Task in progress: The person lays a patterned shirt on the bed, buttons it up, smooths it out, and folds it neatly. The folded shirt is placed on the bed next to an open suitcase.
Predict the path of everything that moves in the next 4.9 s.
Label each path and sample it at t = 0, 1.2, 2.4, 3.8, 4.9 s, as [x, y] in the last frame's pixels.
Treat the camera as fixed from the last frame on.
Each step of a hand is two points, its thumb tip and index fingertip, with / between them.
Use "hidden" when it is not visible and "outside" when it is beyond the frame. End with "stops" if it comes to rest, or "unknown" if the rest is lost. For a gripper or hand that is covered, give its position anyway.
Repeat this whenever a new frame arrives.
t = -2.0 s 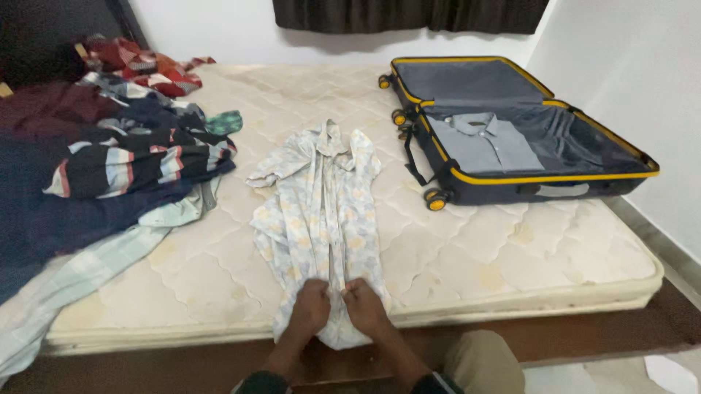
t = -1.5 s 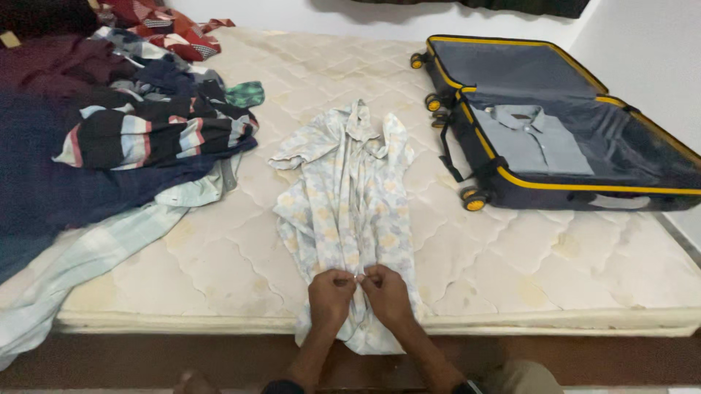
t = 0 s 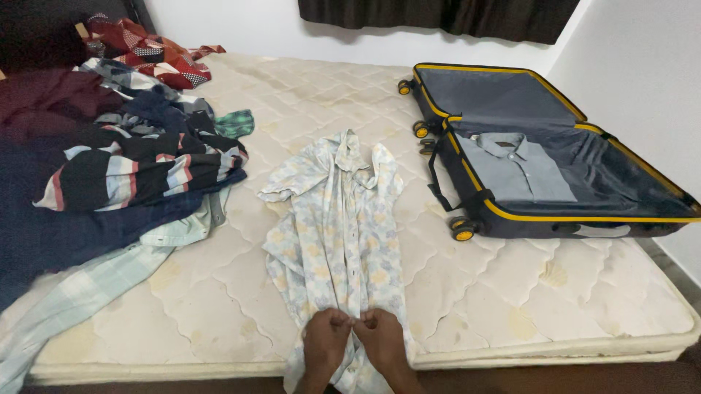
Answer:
left hand: [348, 323]/[345, 322] [343, 324]/[345, 324] [344, 325]/[343, 330] [343, 327]/[343, 338] [344, 299]/[335, 285]
right hand: [354, 323]/[361, 327] [355, 331]/[353, 326] [346, 338]/[345, 331] [350, 332]/[347, 331] [353, 290]/[352, 292]

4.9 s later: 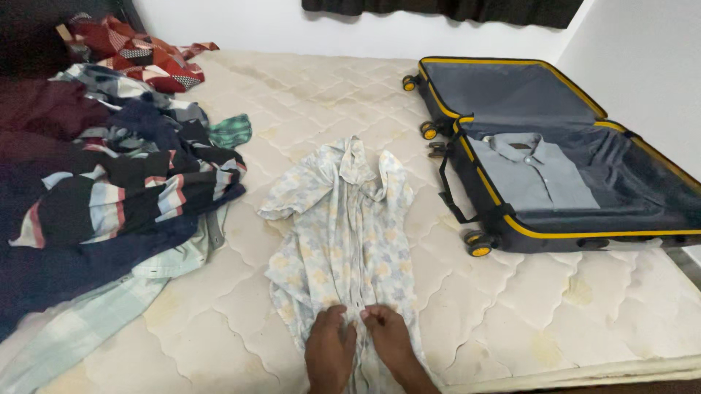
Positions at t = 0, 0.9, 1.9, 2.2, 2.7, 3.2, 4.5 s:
pale floral short-sleeved shirt: [348, 258] [351, 264] [354, 279] [354, 278] [354, 295] [354, 286] [346, 262]
left hand: [354, 326]/[344, 310] [342, 332]/[339, 301] [352, 333]/[348, 332] [355, 342]/[350, 337] [363, 337]/[355, 337] [355, 332]/[355, 329] [345, 313]/[338, 303]
right hand: [363, 312]/[362, 313] [370, 321]/[370, 312] [362, 320]/[374, 329] [365, 336]/[373, 337] [365, 339]/[371, 341] [366, 341]/[363, 335] [365, 296]/[373, 302]

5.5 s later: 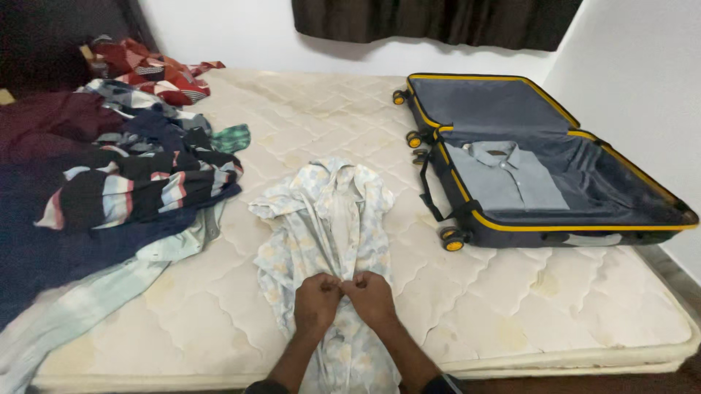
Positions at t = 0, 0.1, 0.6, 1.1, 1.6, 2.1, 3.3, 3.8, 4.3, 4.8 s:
pale floral short-sleeved shirt: [333, 274] [337, 276] [338, 285] [335, 289] [329, 285] [328, 274] [331, 267] stops
left hand: [340, 282]/[338, 280] [338, 279]/[338, 278] [342, 280]/[340, 279] [342, 277]/[343, 275] [341, 264]/[342, 263] [339, 256]/[341, 257] [345, 264]/[342, 273] [343, 262]/[338, 272] [335, 272]/[334, 272] [332, 281]/[330, 281]
right hand: [346, 281]/[353, 286] [347, 284]/[353, 290] [350, 288]/[352, 292] [355, 283]/[356, 285] [349, 267]/[350, 271] [349, 252]/[349, 262] [354, 265]/[356, 269] [357, 265]/[353, 266] [340, 277]/[341, 276] [338, 286]/[339, 284]

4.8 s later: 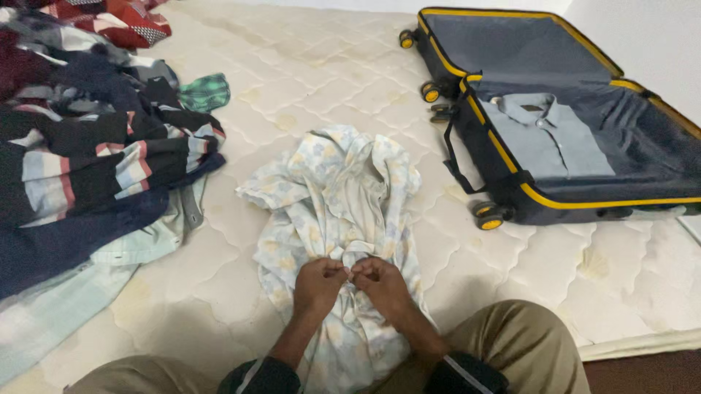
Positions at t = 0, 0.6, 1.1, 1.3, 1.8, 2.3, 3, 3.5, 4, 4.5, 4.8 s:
pale floral short-sleeved shirt: [342, 252] [341, 249] [338, 250] [342, 250] [342, 245] [342, 245] [342, 250] [345, 250] [351, 242] [365, 218] [361, 173]
left hand: [346, 270]/[343, 270] [344, 273]/[342, 270] [345, 274]/[340, 271] [347, 273]/[344, 272] [344, 273]/[342, 271] [344, 270]/[344, 268] [349, 274]/[348, 274] [351, 268]/[357, 273] [315, 239]/[296, 220] [305, 119]/[293, 106] [296, 69]/[285, 55]
right hand: [353, 275]/[354, 272] [351, 278]/[353, 275] [351, 279]/[349, 274] [353, 279]/[355, 278] [352, 278]/[350, 279] [352, 273]/[351, 273] [359, 272]/[361, 273] [362, 259]/[358, 272] [388, 236]/[405, 226] [413, 144]/[423, 140] [416, 83]/[425, 84]

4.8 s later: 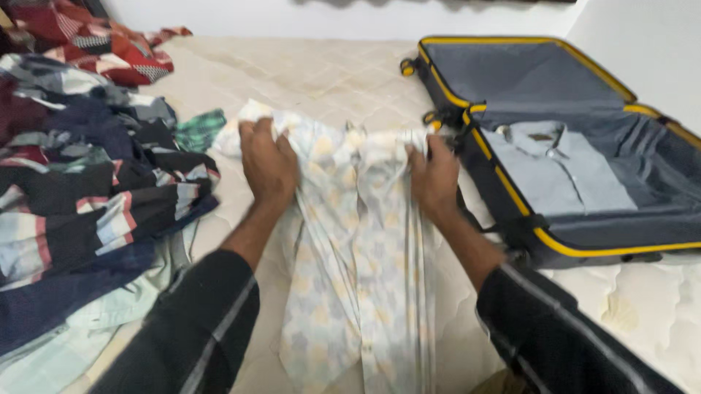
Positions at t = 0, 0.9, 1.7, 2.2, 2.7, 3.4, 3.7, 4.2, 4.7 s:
pale floral short-sleeved shirt: [353, 241] [340, 239] [345, 262] [350, 270] [344, 274] [344, 275] [343, 276] [345, 278] [346, 293]
left hand: [282, 134]/[270, 120] [323, 315]/[317, 303] [347, 346]/[332, 333] [335, 311]/[325, 273] [347, 342]/[324, 279] [348, 353]/[328, 283] [345, 353]/[328, 290] [347, 356]/[327, 295] [324, 311]/[329, 287]
right hand: [411, 145]/[421, 145] [372, 298]/[370, 287] [370, 346]/[388, 330] [356, 282]/[373, 276] [352, 295]/[355, 294] [354, 315]/[359, 315] [352, 320]/[357, 316] [353, 322]/[358, 319] [364, 347]/[371, 344]

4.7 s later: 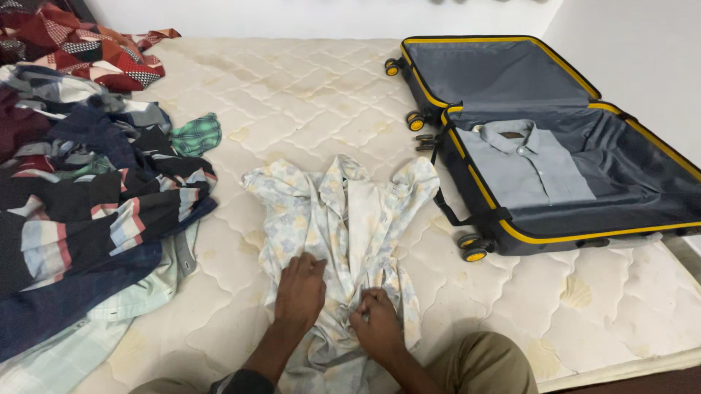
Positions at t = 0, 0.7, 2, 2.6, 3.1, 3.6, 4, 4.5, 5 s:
pale floral short-sleeved shirt: [340, 267] [343, 257] [343, 273] [338, 286] [338, 296] [340, 292] [338, 284] [339, 284] [334, 279]
left hand: [320, 283]/[323, 262] [346, 282]/[342, 255] [340, 314]/[334, 300] [338, 295]/[337, 290] [341, 294]/[339, 289] [337, 291]/[335, 287] [336, 297]/[336, 296] [335, 288]/[335, 286] [329, 294]/[332, 287]
right hand: [356, 314]/[363, 312] [363, 273]/[368, 282] [374, 288]/[370, 289] [360, 280]/[363, 291] [359, 289]/[361, 292] [350, 288]/[354, 294] [345, 297]/[348, 303] [351, 294]/[347, 294] [347, 297]/[343, 299]

